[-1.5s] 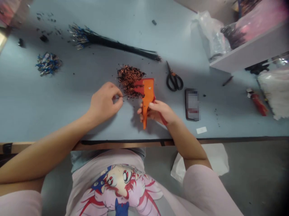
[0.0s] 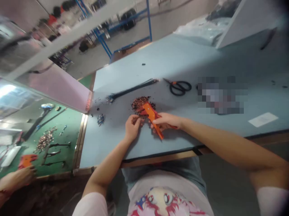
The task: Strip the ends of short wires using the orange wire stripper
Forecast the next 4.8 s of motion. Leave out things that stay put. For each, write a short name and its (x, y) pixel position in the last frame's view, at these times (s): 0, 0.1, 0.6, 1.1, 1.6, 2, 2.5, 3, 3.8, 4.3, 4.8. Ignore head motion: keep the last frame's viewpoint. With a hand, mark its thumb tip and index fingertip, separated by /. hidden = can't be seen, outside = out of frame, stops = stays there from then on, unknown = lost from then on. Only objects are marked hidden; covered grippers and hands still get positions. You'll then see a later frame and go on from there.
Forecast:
right hand: (152, 123)/(151, 122) (152, 124)/(151, 122) (152, 129)/(151, 125) (151, 131)/(150, 127) (150, 132)/(150, 129) (150, 131)/(151, 130) (149, 130)/(153, 131) (149, 128)/(156, 131) (152, 123)/(152, 121) (151, 131)/(151, 128) (150, 132)/(151, 130)

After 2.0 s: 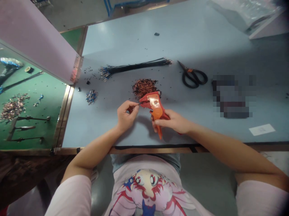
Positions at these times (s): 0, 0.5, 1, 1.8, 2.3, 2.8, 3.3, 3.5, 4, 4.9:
orange wire stripper: (156, 109) (157, 109) (156, 107) (161, 102) (156, 108) (156, 108) (157, 108) (157, 108) (160, 103) (169, 95)
left hand: (138, 106)/(139, 107) (138, 106)/(138, 106) (137, 106)/(137, 108) (137, 106)/(138, 107) (138, 105)/(137, 105) (139, 107)/(139, 107) (139, 107)/(139, 107) (140, 107)/(139, 106) (140, 107)/(139, 107) (142, 110)/(142, 112)
right hand: (154, 123)/(153, 121) (153, 121)/(156, 122) (151, 119)/(158, 122) (158, 115)/(156, 112) (154, 124)/(153, 119) (154, 124)/(154, 121) (153, 121)/(156, 122) (153, 121)/(159, 126) (157, 114)/(156, 113) (159, 113)/(163, 107)

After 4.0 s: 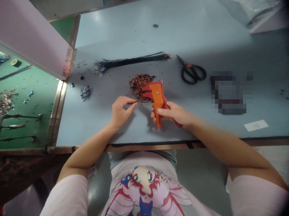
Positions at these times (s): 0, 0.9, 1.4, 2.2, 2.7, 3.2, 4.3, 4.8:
orange wire stripper: (158, 99) (168, 91) (162, 95) (156, 105) (156, 105) (156, 105) (163, 97) (143, 124)
short black wire: (138, 101) (141, 106) (140, 103) (139, 101) (140, 102) (140, 101) (136, 101) (130, 99)
left hand: (137, 103)/(137, 103) (139, 107)/(140, 109) (140, 104)/(138, 98) (136, 103)/(137, 102) (137, 104)/(138, 104) (136, 104)/(137, 104) (133, 103)/(134, 103) (129, 102)/(129, 103)
right hand: (155, 111)/(154, 110) (157, 110)/(161, 104) (155, 109)/(156, 104) (153, 122)/(152, 119) (152, 120)/(153, 120) (152, 119)/(155, 121) (163, 111)/(159, 110) (148, 131)/(146, 120)

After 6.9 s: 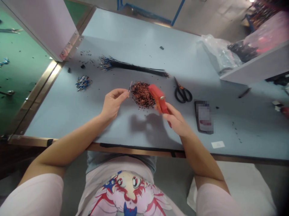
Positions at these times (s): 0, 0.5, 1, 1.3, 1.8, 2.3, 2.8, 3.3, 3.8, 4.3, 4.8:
orange wire stripper: (160, 101) (154, 111) (153, 114) (153, 115) (153, 114) (152, 112) (159, 102) (158, 103) (160, 102) stops
short black wire: (130, 89) (144, 108) (146, 116) (146, 118) (146, 117) (146, 116) (136, 103) hidden hidden hidden hidden
left hand: (130, 92)/(128, 93) (143, 110)/(141, 110) (147, 118)/(148, 115) (146, 118)/(148, 116) (146, 118)/(147, 117) (145, 116)/(147, 115) (133, 104)/(134, 104) (120, 93)/(120, 93) (127, 98)/(126, 97) (111, 88)/(100, 80) (112, 90)/(102, 85)
right hand: (162, 115)/(157, 106) (156, 114)/(147, 122) (156, 115)/(146, 129) (155, 115)/(146, 131) (155, 114)/(149, 129) (154, 114)/(150, 128) (170, 100)/(154, 108) (161, 106)/(153, 110) (159, 108)/(153, 110) stops

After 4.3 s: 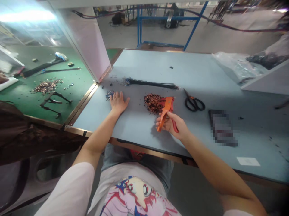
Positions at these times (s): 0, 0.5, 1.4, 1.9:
orange wire stripper: (167, 108) (167, 108) (178, 108) (179, 107)
left hand: (129, 98)/(122, 93) (130, 99)/(123, 96) (138, 105)/(134, 99) (146, 83)/(146, 81)
right hand: (166, 112)/(161, 114) (165, 113)/(161, 115) (175, 109)/(173, 109) (174, 109)/(172, 108)

